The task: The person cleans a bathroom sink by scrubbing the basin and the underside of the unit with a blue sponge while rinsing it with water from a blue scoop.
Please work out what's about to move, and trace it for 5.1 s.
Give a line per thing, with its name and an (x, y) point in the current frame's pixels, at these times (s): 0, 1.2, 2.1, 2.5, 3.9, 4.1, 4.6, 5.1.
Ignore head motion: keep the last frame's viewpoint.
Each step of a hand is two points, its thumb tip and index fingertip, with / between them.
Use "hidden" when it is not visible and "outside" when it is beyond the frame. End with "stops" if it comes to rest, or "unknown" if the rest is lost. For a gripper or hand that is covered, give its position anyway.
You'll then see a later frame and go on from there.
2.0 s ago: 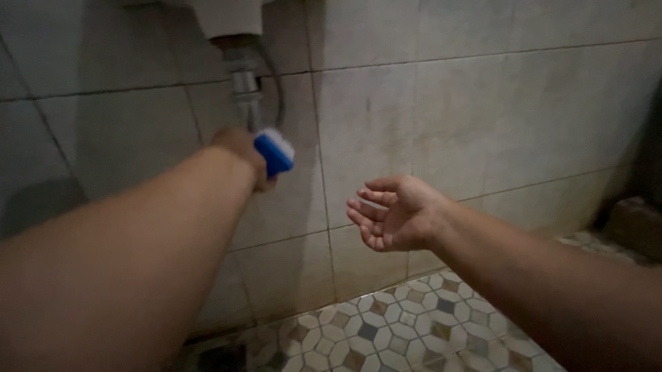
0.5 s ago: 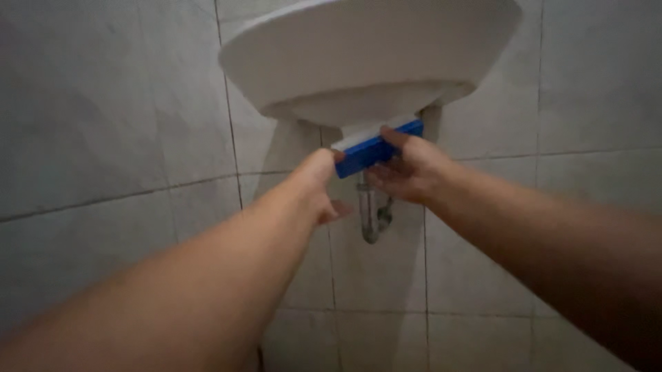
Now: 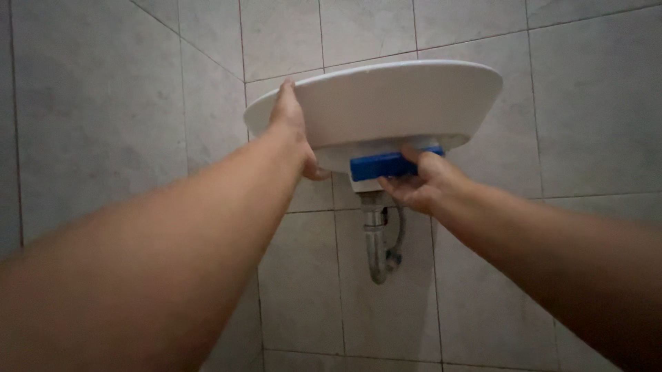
blue scrub brush with white bristles: (393, 162) (411, 155) (416, 168) (409, 182) (403, 198) (407, 172) (431, 163) (416, 161)
left hand: (290, 86)/(298, 128) (302, 65)/(295, 98) (308, 69)/(293, 101) (316, 67)/(304, 96) (308, 76)/(288, 114) (306, 73)/(286, 114) (309, 70)/(280, 113) (328, 90)/(268, 132)
right hand: (406, 149)/(404, 165) (435, 140)/(414, 151) (431, 142)/(413, 161) (416, 153)/(403, 167) (409, 171)/(404, 184) (420, 158)/(405, 169) (448, 149)/(429, 168) (446, 152)/(419, 168)

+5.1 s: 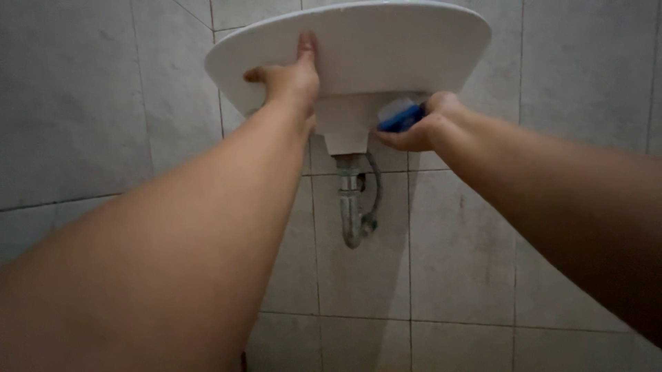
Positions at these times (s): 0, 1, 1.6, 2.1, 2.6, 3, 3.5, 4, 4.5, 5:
blue scrub brush with white bristles: (400, 115) (381, 115) (406, 127) (398, 191) (387, 225) (392, 257) (379, 239) (376, 263) (371, 284) (367, 276)
left hand: (307, 28)/(243, 77) (303, 129)/(269, 106) (347, 152)/(328, 138) (385, 187)/(369, 172) (377, 229)/(367, 207) (374, 243)/(367, 220) (372, 244)/(370, 218) (355, 272)/(356, 253) (349, 289)/(341, 265) (354, 285)/(346, 260)
right hand: (431, 105)/(403, 123) (406, 108)/(387, 125) (425, 111)/(407, 130) (387, 176)/(391, 184) (378, 228)/(396, 205) (390, 250)/(390, 244) (372, 249)/(384, 223) (371, 269)/(381, 256) (390, 281)/(371, 288) (385, 272)/(378, 279)

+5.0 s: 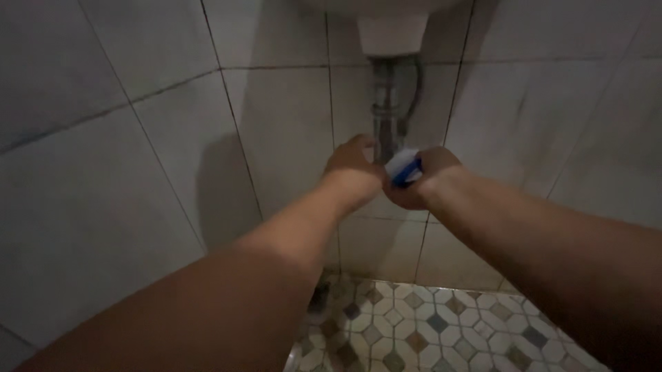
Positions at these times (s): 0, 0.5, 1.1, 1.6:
blue scrub brush with white bristles: (403, 167) (403, 110) (330, 253) hidden
left hand: (386, 179)/(372, 144) (383, 135)/(376, 122) (377, 154)/(374, 148) (450, 144)/(432, 144)
right hand: (421, 155)/(409, 163) (412, 103)/(392, 105) (463, 155)/(444, 159) (487, 139)/(466, 154)

